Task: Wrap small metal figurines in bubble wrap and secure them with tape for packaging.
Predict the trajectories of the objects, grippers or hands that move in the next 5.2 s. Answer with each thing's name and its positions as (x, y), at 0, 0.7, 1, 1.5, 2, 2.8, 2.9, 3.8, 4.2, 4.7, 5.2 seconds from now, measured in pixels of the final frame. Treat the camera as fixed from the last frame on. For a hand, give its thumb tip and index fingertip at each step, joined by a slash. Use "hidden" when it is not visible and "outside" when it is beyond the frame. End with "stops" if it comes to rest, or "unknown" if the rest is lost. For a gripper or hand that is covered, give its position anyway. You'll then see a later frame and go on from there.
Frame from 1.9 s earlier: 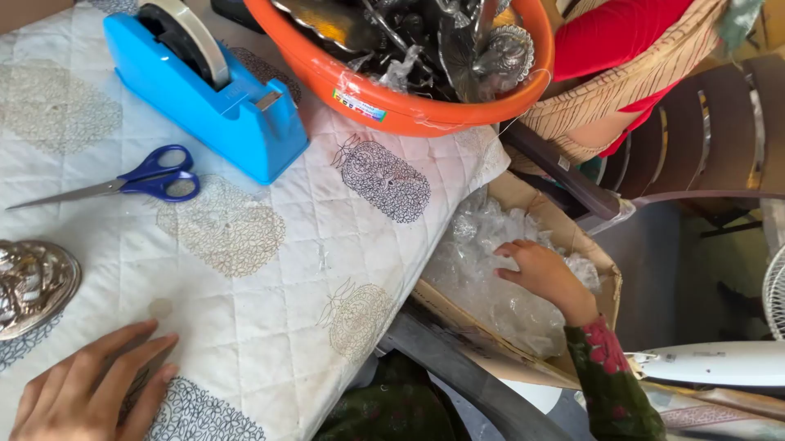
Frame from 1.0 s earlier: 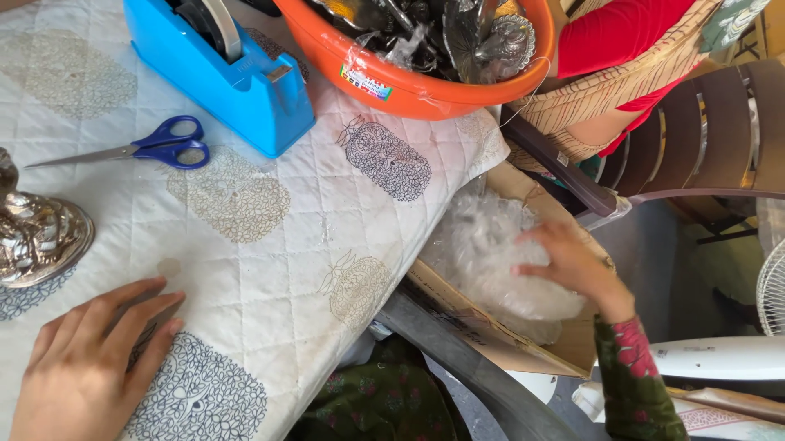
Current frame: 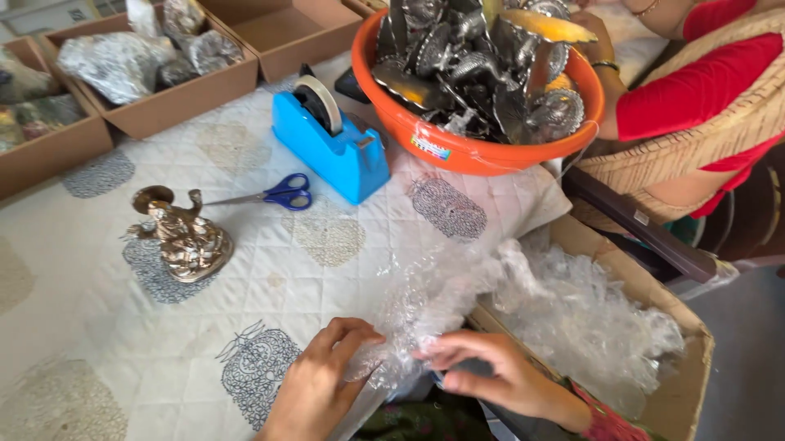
clear bubble wrap sheet: (423, 312) (414, 345) (429, 373) (568, 305) (545, 277) (178, 348) (179, 340) (193, 348) (188, 370) (190, 373) (197, 366)
left hand: (364, 381)/(379, 338) (269, 352)/(277, 331) (407, 379)/(399, 345) (408, 413)/(409, 367) (411, 421)/(400, 367) (39, 379)/(45, 362) (42, 371)/(53, 356) (25, 364)/(64, 355) (18, 388)/outside (88, 359)/(79, 355) (36, 362)/(28, 355)
right hand: (451, 391)/(432, 337) (513, 319)/(508, 274) (462, 417)/(449, 346) (579, 298)/(598, 253) (535, 291)/(576, 266) (192, 241)/(188, 232) (197, 232)/(193, 222) (219, 219)/(213, 211) (208, 244)/(198, 236) (200, 270)/(182, 257) (210, 244)/(192, 220)

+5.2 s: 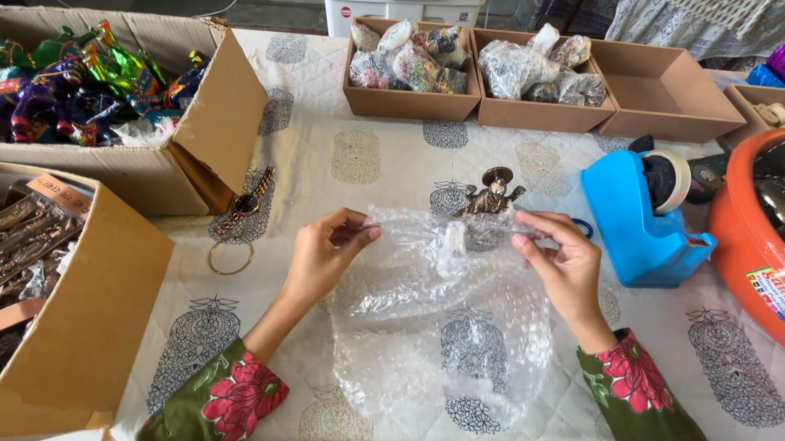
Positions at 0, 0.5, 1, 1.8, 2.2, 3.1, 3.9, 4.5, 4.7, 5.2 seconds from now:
clear bubble wrap sheet: (439, 312) (441, 315) (456, 303) (450, 325) (459, 330) (469, 330) (469, 334) (476, 338) (477, 339) (481, 343)
left hand: (376, 234)/(369, 226) (365, 229)/(359, 222) (335, 219)/(336, 205) (337, 248)/(334, 209) (444, 204)/(431, 196) (494, 215)/(487, 210) (496, 229)/(495, 222) (497, 233)/(496, 224) (504, 238)/(505, 230) (509, 248)/(507, 241)
right hand: (518, 240)/(520, 215) (517, 238)/(524, 208) (551, 220)/(566, 190) (521, 242)/(532, 204) (524, 246)/(530, 210) (530, 244)/(539, 234) (531, 237)/(537, 211) (515, 244)/(513, 242) (525, 239)/(517, 246) (529, 237)/(519, 243)

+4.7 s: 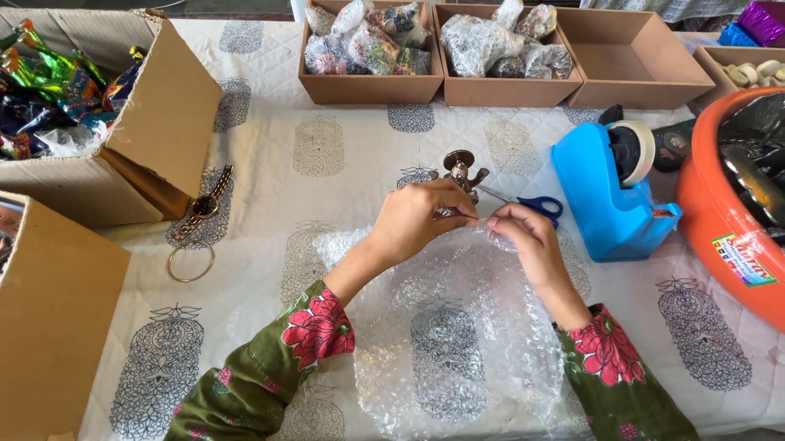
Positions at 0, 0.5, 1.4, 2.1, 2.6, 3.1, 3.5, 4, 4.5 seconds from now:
clear bubble wrap sheet: (451, 328) (456, 332) (446, 292) (462, 310) (447, 314) (405, 293) (396, 277) (393, 273) (439, 302)
left hand: (471, 223)/(472, 214) (476, 233)/(474, 226) (155, 111)/(133, 107) (109, 115)/(44, 81) (387, 235)/(362, 109) (362, 189)/(361, 172) (356, 134)/(369, 137) (341, 135)/(357, 142) (406, 175)/(421, 153)
right hand: (497, 222)/(490, 228) (502, 219)/(492, 226) (505, 208)/(499, 209) (500, 211)/(498, 209) (503, 207)/(501, 210) (486, 227)/(496, 198) (492, 213)/(491, 214) (492, 210)/(492, 214) (463, 198)/(459, 179)

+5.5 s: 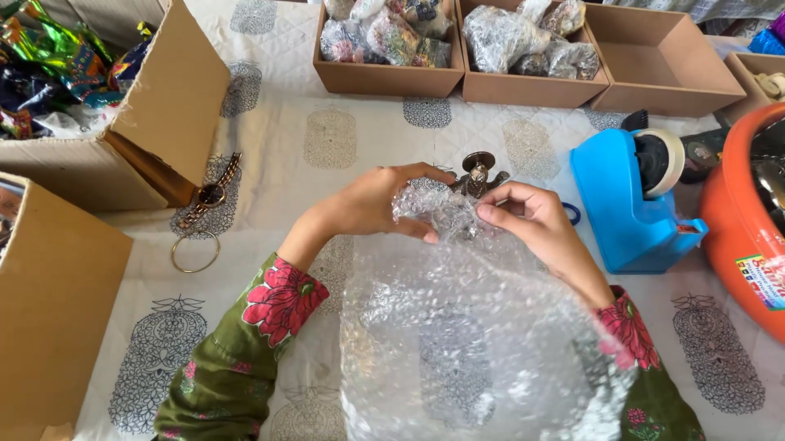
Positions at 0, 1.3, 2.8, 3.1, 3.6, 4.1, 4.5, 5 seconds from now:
clear bubble wrap sheet: (472, 325) (439, 344) (431, 345) (427, 342) (424, 344) (423, 342) (425, 344) (440, 344)
left hand: (435, 245)/(451, 179) (440, 193)/(453, 234) (427, 237)/(427, 230) (413, 225)/(417, 223) (121, 69)/(113, 49) (106, 111)/(100, 99) (114, 89)/outside (442, 263)/(450, 200)
right hand: (485, 214)/(480, 208) (461, 246)/(454, 254) (451, 252)/(443, 253) (432, 274)/(427, 271) (417, 288)/(412, 286) (418, 284)/(411, 282) (420, 277)/(418, 271) (468, 226)/(474, 216)

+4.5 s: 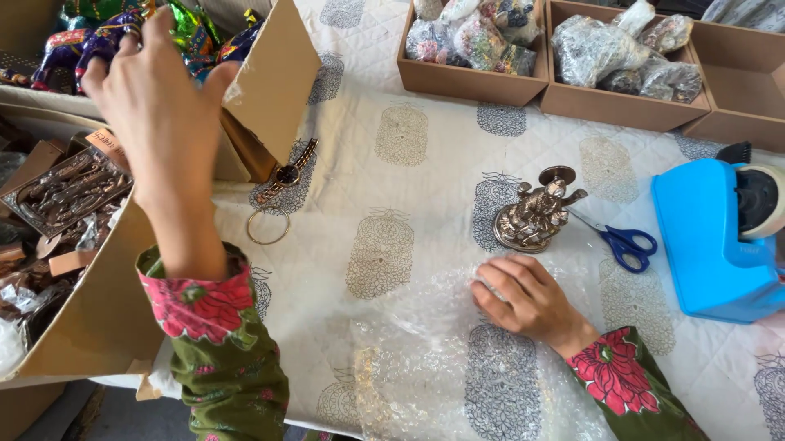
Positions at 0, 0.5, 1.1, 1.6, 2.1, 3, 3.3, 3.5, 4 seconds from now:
clear bubble wrap sheet: (472, 355) (490, 357) (332, 273) (424, 310) (442, 315) (427, 337) (429, 332) (429, 335) (437, 329)
left hand: (233, 77)/(157, 17) (504, 277)/(520, 216) (384, 133)/(379, 104) (421, 164)/(426, 166) (459, 207)/(428, 194) (436, 255)/(437, 254) (411, 240)/(421, 241) (384, 240)/(386, 203) (425, 267)/(398, 255)
right hand: (475, 288)/(475, 282) (533, 245)/(542, 235) (475, 333)/(431, 299) (543, 272)/(477, 230) (518, 262)/(515, 244) (450, 332)/(446, 258) (449, 337)/(446, 257) (453, 337)/(446, 256) (445, 335)/(440, 261)

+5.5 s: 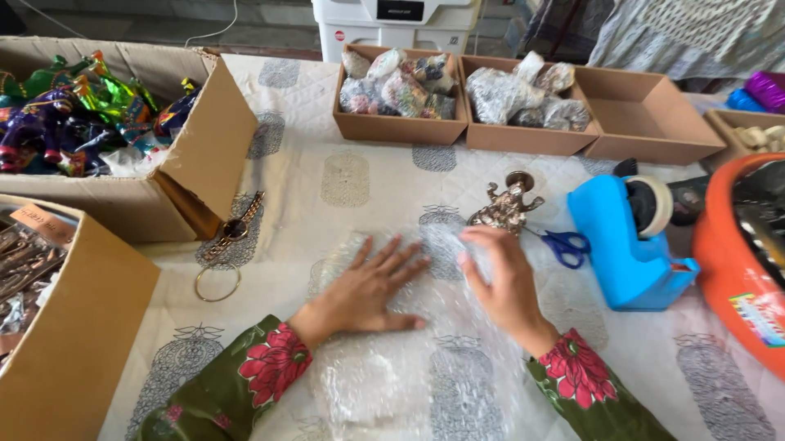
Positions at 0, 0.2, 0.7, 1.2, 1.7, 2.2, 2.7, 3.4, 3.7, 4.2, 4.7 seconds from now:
clear bubble wrap sheet: (423, 337) (424, 340) (424, 340) (429, 347) (431, 357) (435, 358) (432, 359) (435, 361) (433, 363) (426, 350) (430, 355)
left hand: (422, 328)/(423, 257) (427, 346)/(436, 268) (337, 207)/(330, 194) (420, 265)/(416, 231) (428, 274)/(421, 247) (427, 271)/(407, 255) (424, 268)/(409, 249) (423, 268)/(410, 255) (420, 267)/(407, 254) (366, 223)/(355, 215) (428, 270)/(427, 259)
right hand: (470, 249)/(479, 229) (437, 290)/(434, 241) (434, 291)/(430, 246) (436, 273)/(441, 243) (445, 269)/(445, 261) (449, 262)/(452, 262) (448, 265)/(449, 255) (452, 261)/(452, 261) (457, 253)/(455, 255) (480, 234)/(472, 240) (443, 264)/(440, 265)

